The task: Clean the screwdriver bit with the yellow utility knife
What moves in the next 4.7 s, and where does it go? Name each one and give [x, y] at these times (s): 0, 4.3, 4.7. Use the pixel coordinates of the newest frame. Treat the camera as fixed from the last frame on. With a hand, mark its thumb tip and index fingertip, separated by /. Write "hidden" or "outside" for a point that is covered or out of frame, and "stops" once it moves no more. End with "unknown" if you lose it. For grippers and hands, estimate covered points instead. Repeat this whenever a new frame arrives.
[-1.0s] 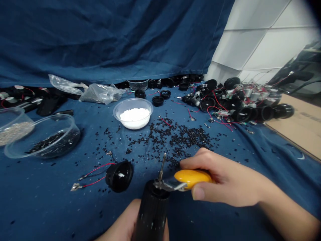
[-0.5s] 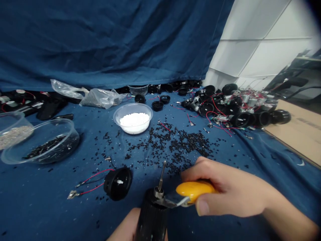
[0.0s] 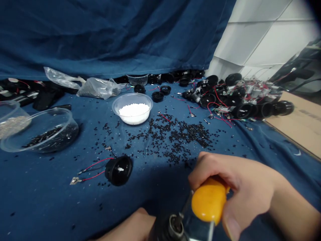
black electric screwdriver: [167, 230] outside outside
yellow utility knife: [209, 201] [192, 146] [192, 146]
right hand: outside/[212, 212] outside outside

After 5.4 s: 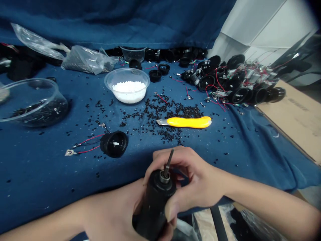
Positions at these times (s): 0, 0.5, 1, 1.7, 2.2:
black electric screwdriver: [154, 206] [155, 184] [155, 181] [152, 184] [161, 173]
right hand: [163, 230]/[154, 188] [164, 182]/[146, 166] [158, 173]/[142, 161] [158, 151]/[140, 155] [170, 215]/[143, 154]

